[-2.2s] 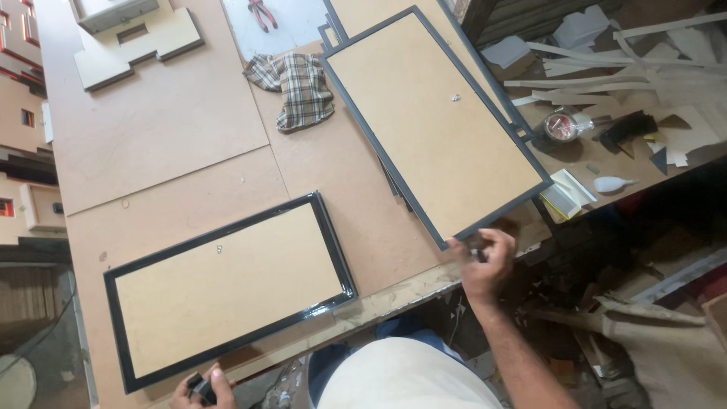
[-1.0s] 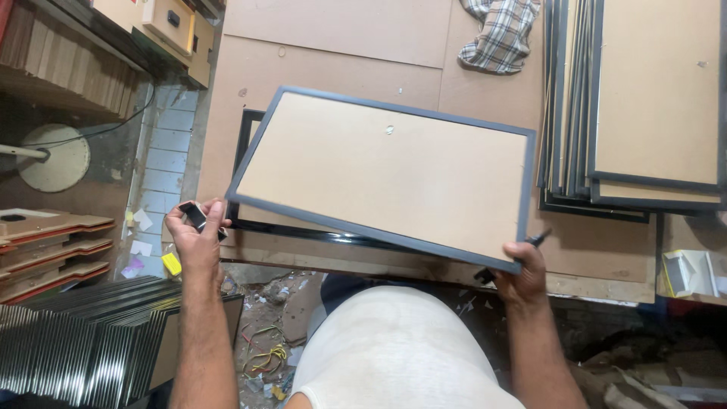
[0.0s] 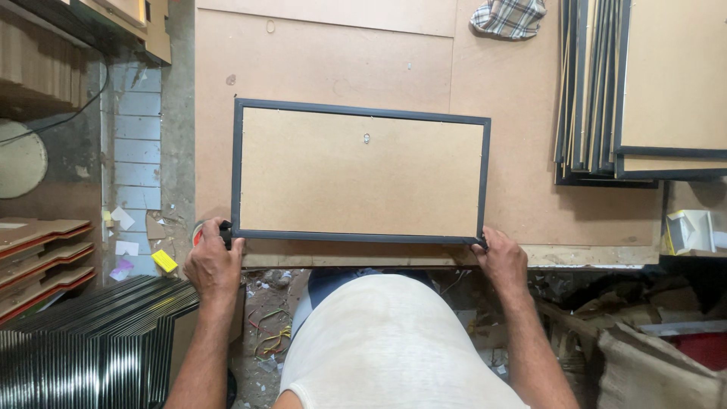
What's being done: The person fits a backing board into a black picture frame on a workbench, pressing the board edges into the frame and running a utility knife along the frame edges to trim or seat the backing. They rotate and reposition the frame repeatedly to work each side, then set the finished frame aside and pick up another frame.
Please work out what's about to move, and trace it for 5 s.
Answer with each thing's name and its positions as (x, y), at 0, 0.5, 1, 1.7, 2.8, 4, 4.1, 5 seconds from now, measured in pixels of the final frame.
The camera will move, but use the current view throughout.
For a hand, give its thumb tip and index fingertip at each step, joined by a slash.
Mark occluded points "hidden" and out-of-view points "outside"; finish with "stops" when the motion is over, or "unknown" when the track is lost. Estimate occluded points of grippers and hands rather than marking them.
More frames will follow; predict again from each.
black picture frame with tan backing: (361, 173) (354, 170) (342, 168) stops
roll of black tape: (212, 234) (218, 230) (262, 252) (494, 233) (454, 247) (449, 251) (450, 252) (456, 237)
utility knife: (483, 242) (476, 236) (522, 222) (533, 202) (500, 107) (470, 234) (483, 236) (490, 216)
left hand: (242, 240)/(219, 223) (234, 230)/(212, 213) (279, 238)/(258, 233) (518, 229)/(504, 212) (464, 229)/(464, 234) (459, 235)/(458, 243) (459, 235)/(458, 243) (472, 229)/(466, 229)
right hand: (471, 244)/(480, 226) (452, 231)/(469, 229) (496, 223)/(504, 203) (511, 223)/(510, 220) (471, 114)/(482, 109) (475, 240)/(484, 233) (481, 238)/(491, 233) (472, 225)/(473, 225)

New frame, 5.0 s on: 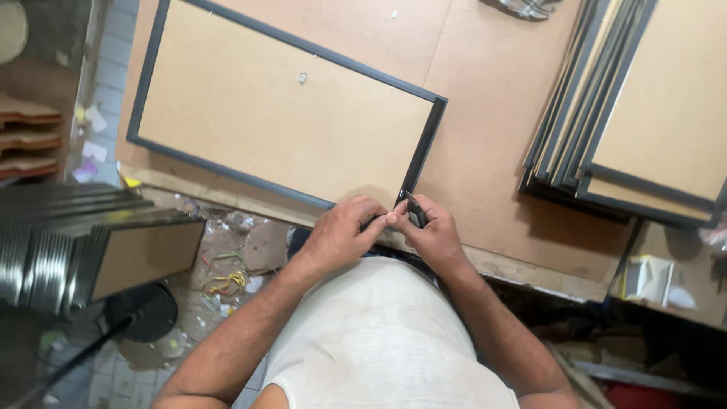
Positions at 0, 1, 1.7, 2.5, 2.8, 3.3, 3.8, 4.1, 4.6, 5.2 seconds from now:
roll of black tape: (367, 223) (178, 166) (168, 174) (38, 109) (49, 115) (57, 114) (57, 119) (56, 116) (47, 116) (72, 87)
utility knife: (415, 210) (392, 248) (389, 253) (223, 210) (212, 205) (164, 191) (79, 169) (78, 141) (93, 131) (158, 120)
left hand: (385, 219)/(383, 217) (200, 177)/(191, 174) (199, 169)/(189, 169) (45, 121)/(57, 121) (55, 125)/(62, 127) (68, 129)/(75, 129) (69, 132)/(75, 127) (67, 127)/(74, 127) (58, 125)/(65, 125) (97, 98)/(108, 95)
right hand: (392, 215)/(396, 216) (383, 226)/(390, 234) (384, 234)/(406, 238) (224, 208)/(263, 183) (215, 203)/(250, 173) (184, 191)/(203, 161) (63, 158)/(80, 163) (64, 145)/(87, 162) (63, 124)/(107, 136) (128, 107)/(139, 113)

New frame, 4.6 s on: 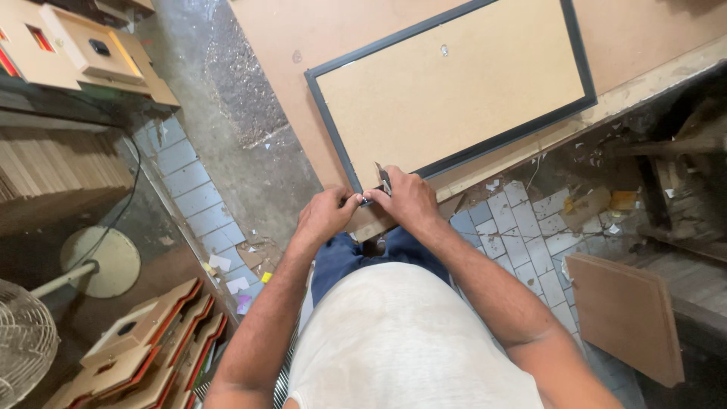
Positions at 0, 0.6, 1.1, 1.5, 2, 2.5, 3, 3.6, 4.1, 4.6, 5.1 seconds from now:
roll of black tape: (342, 201) (414, 127) (360, 67) (353, 34) (354, 30) (334, 21) (283, 63) (282, 64) (281, 60) (276, 56) (307, 107)
utility knife: (384, 182) (472, 106) outside outside outside (511, 13) (498, 10) (403, 62) (343, 65) (304, 60) (318, 33)
left hand: (359, 198)/(351, 201) (440, 117)/(430, 117) (388, 60)/(373, 65) (375, 32)/(361, 38) (373, 27)/(361, 33) (361, 15)/(353, 17) (303, 60)/(298, 64) (302, 62)/(298, 69) (298, 55)/(296, 59) (295, 44)/(290, 53) (291, 52)/(285, 58)
right hand: (365, 193)/(391, 180) (452, 111)/(447, 117) outside outside outside (472, 30)/outside (453, 28)/outside (370, 80)/outside (314, 75)/(336, 69) (299, 64)/(321, 80) (283, 46)/(321, 44)

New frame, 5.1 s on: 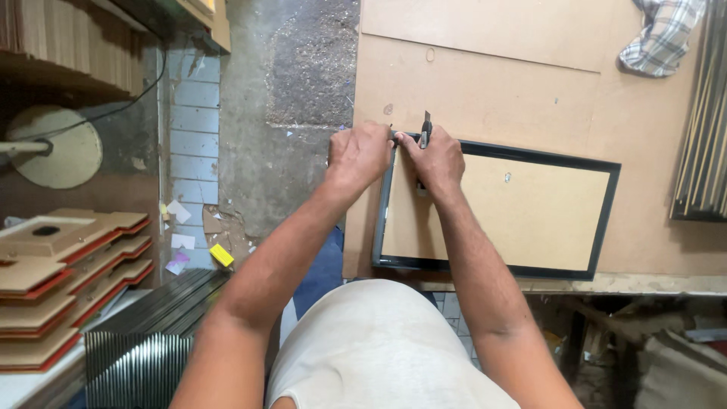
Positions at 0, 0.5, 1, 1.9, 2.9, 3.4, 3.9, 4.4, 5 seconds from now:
black picture frame with tan backing: (498, 207) (498, 207) (498, 207) (498, 207) (498, 207) (498, 207) (484, 212) (475, 212) (475, 212)
roll of black tape: (381, 188) (384, 248) (376, 279) (367, 274) (363, 279) (342, 289) (384, 255) (389, 271) (425, 301)
utility knife: (425, 136) (426, 212) (412, 127) (403, 154) (387, 262) (459, 272) (629, 300) (691, 282) outside
left hand: (396, 138)/(385, 136) (401, 234)/(395, 229) (385, 267)/(379, 266) (372, 259)/(370, 262) (370, 266)/(366, 264) (353, 280)/(343, 275) (402, 256)/(384, 239) (408, 259)/(378, 252) (449, 267)/(421, 257)
right hand: (391, 129)/(420, 143) (406, 224)/(408, 218) (392, 135)/(403, 125) (382, 164)/(412, 157) (395, 274)/(402, 262) (448, 274)/(454, 264) (614, 277)/(607, 277) (685, 270)/(675, 262) outside

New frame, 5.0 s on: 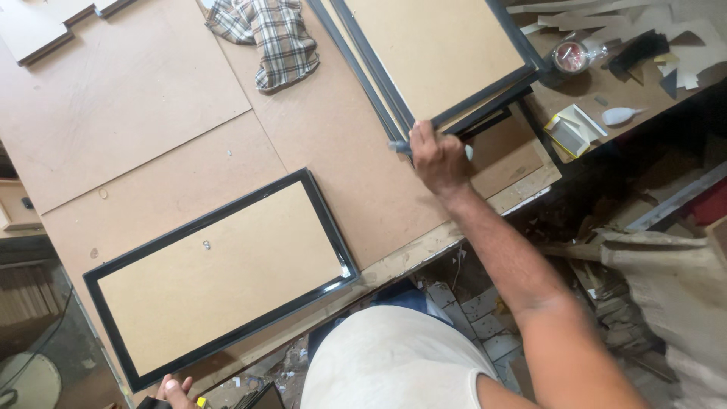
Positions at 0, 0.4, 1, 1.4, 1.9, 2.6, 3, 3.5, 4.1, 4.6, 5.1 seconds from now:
black picture frame with tan backing: (437, 40) (406, 82) (321, 134) (210, 270) (214, 274) (211, 269) stops
roll of black tape: (153, 403) (160, 364) (98, 382) (52, 393) (86, 400) (98, 401) (270, 287) (312, 274) (337, 291) stops
utility knife: (426, 149) (483, 216) (424, 254) (339, 252) (338, 274) (340, 245) (296, 248) (319, 221) (282, 154) (279, 154) (316, 210)
left hand: (156, 359)/(152, 358) (168, 334)/(148, 345) (110, 359)/(89, 370) (67, 368)/(45, 373) (130, 393)/(87, 384) (124, 379)/(95, 388) (278, 288)/(275, 278) (320, 260)/(305, 256) (336, 276)/(342, 277) (333, 272)/(340, 275) (337, 269)/(345, 273)
right hand: (409, 127)/(420, 123) (477, 181)/(477, 186) (408, 243)/(409, 227) (318, 268)/(314, 251) (328, 301)/(330, 263) (325, 255)/(336, 242) (286, 278)/(275, 258) (310, 236)/(308, 225) (268, 173)/(272, 163) (265, 175)/(270, 164) (298, 230)/(317, 223)

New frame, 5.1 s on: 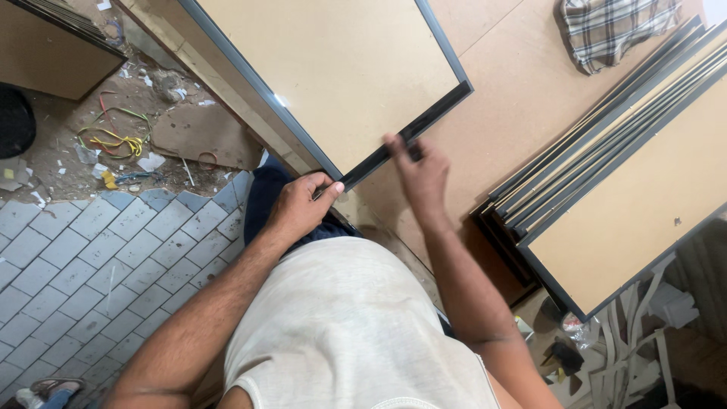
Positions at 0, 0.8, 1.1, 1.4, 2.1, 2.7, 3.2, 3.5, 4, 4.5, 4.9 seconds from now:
roll of black tape: (318, 192) (314, 191) (296, 182) (274, 169) (76, 15) outside outside outside outside outside outside
utility knife: (413, 150) (361, 216) (362, 186) (361, 192) (302, 244) (332, 215) (338, 219) (279, 184) (186, 89) (178, 74) (145, 34)
left hand: (341, 186)/(334, 191) (337, 185)/(327, 193) (327, 191)/(323, 196) (296, 177)/(295, 169) (110, 59)/(135, 56) outside outside outside outside outside outside
right hand: (385, 133)/(393, 149) (353, 220)/(371, 227) (332, 186)/(357, 201) (336, 184)/(357, 197) (304, 214)/(299, 221) (341, 187)/(339, 200) (338, 192)/(351, 212) (300, 190)/(344, 190) (203, 90)/(261, 105) (184, 79)/(245, 79) (173, 41)/(217, 49)

